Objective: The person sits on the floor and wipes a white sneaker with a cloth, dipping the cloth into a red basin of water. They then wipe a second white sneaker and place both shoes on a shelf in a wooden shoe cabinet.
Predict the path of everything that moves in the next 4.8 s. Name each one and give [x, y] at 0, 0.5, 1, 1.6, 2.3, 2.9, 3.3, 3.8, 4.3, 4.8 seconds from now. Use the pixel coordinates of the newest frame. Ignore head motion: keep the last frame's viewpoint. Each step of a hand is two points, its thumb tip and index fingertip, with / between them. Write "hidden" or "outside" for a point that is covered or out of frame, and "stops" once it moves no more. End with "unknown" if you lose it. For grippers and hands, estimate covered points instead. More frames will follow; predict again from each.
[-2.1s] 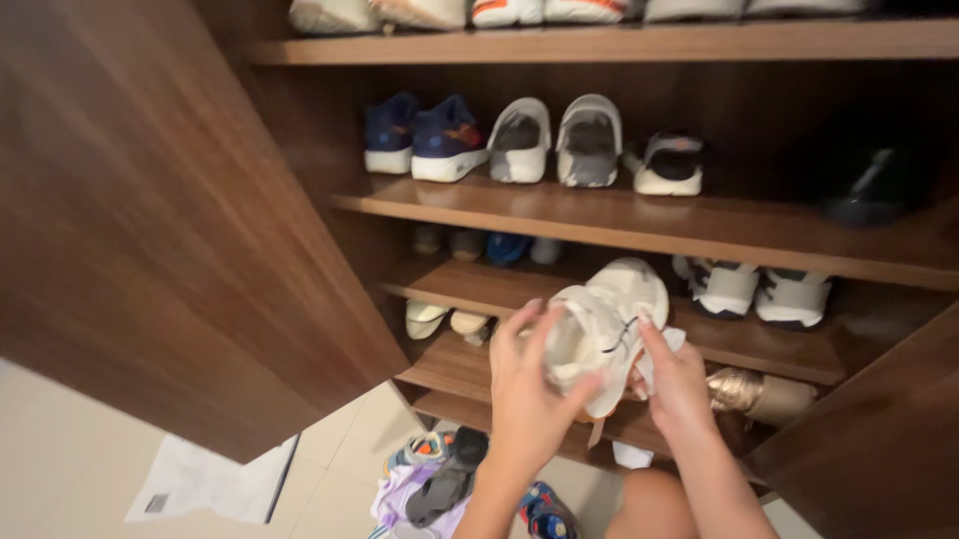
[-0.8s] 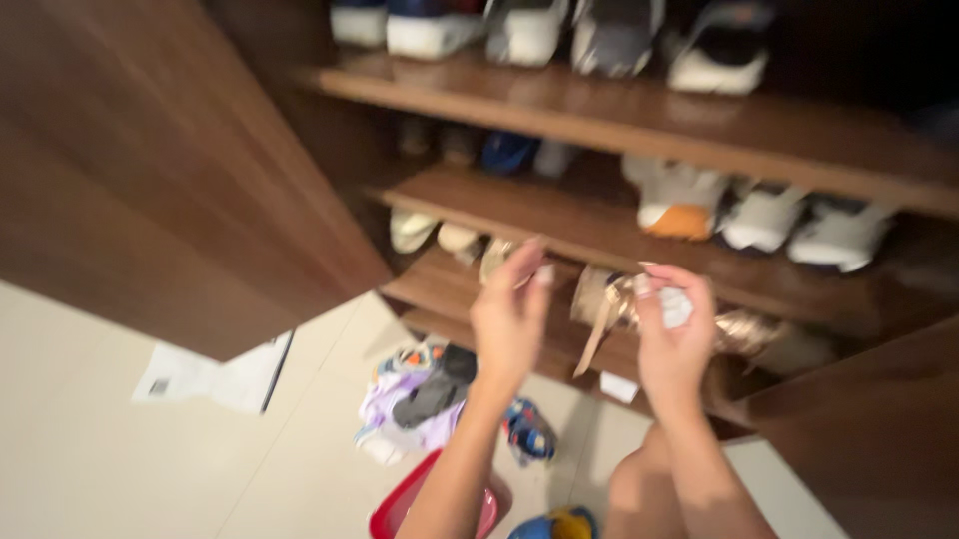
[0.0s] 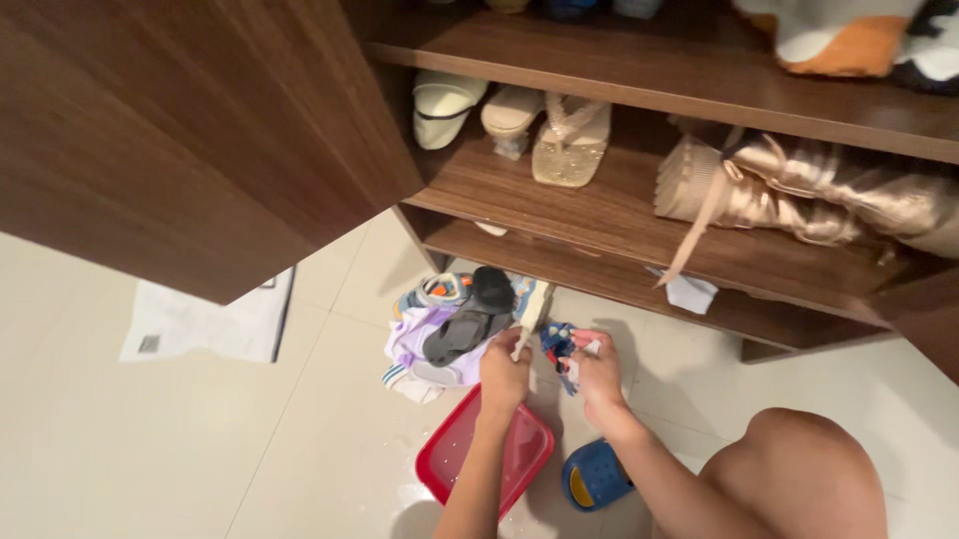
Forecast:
white wiping cloth: [589, 347] [568, 249] [595, 229] [649, 187] [647, 225] [622, 251] [595, 276] [577, 251] [619, 256] [625, 255]
pair of beige heeled thong sandals: [551, 135] [551, 135] [551, 135] [551, 135] [607, 140] [556, 226] [486, 301] [462, 344] [603, 398] [603, 398]
pair of cream flat shoes: [444, 108] [444, 108] [444, 108] [444, 108] [444, 108] [444, 108] [444, 108] [444, 108] [482, 89] [494, 111]
orange strappy sandal: hidden [537, 231] [542, 241] [527, 270] [541, 291] stops
left hand: [527, 346]/[517, 331] [497, 349]/[485, 330] [479, 347]/[458, 335] [526, 299]/[496, 284] [598, 155]/[593, 117] [525, 273]/[534, 243] [467, 349]/[468, 327] [445, 335]/[449, 299] [501, 130]/[471, 76] [472, 150]/[481, 94]
right hand: [577, 353]/[580, 332] [568, 261]/[570, 235] [562, 287]/[548, 232] [637, 196]/[638, 183] [650, 243]/[646, 220] [621, 245]/[620, 234] [595, 275]/[596, 268] [605, 248]/[599, 235] [649, 244]/[641, 231] [659, 237]/[653, 223]

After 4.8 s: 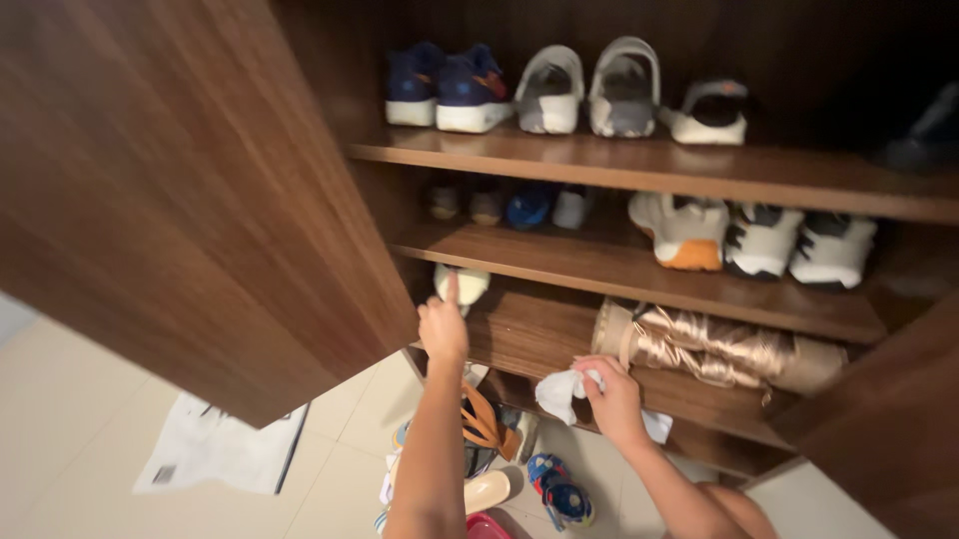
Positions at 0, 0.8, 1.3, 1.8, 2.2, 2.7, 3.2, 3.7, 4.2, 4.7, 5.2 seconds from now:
white wiping cloth: [562, 391] [554, 387] [607, 399] [682, 404] [661, 399] [576, 462] outside [548, 414] [659, 382] [623, 351] [450, 303]
pair of cream flat shoes: [462, 284] [397, 444] [416, 504] stops
pair of rose gold boots: [715, 347] [715, 347] [715, 347] [714, 349] [693, 348] [574, 351] [410, 495] [353, 506] stops
left hand: [446, 312]/[452, 274] [429, 520]/[395, 486] [593, 365]/[545, 323] [624, 352]/[595, 334] [621, 356]/[590, 367] [481, 414]/[485, 415] outside [533, 431]/[512, 410] [615, 401]/[593, 373] [617, 378]/[598, 346] [499, 305]/[469, 289]
right hand: [585, 376]/[579, 366] [570, 372]/[561, 364] [631, 384]/[622, 370] [716, 342]/[703, 346] [706, 324]/[679, 337] [591, 394]/[592, 405] [454, 515]/[455, 519] [563, 418]/[554, 384] [695, 368]/[707, 342] [649, 347]/[663, 324] [671, 353]/[701, 329]

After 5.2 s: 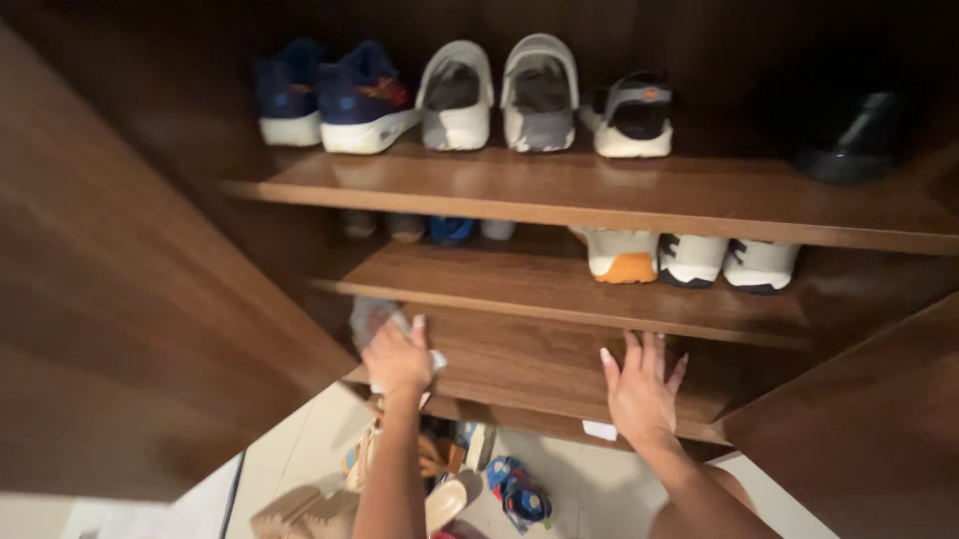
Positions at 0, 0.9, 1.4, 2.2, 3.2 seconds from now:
white wiping cloth: [381, 326] [406, 333] [471, 335] [592, 338] hidden
left hand: [432, 323]/[400, 308] [475, 291]/[461, 285] [452, 303]/[441, 290] [601, 343]/[603, 335] [506, 351]/[482, 322]
right hand: [605, 360]/[632, 332] [597, 360]/[626, 332] [599, 361]/[630, 333] [610, 361]/[636, 332] [618, 282]/[625, 275]

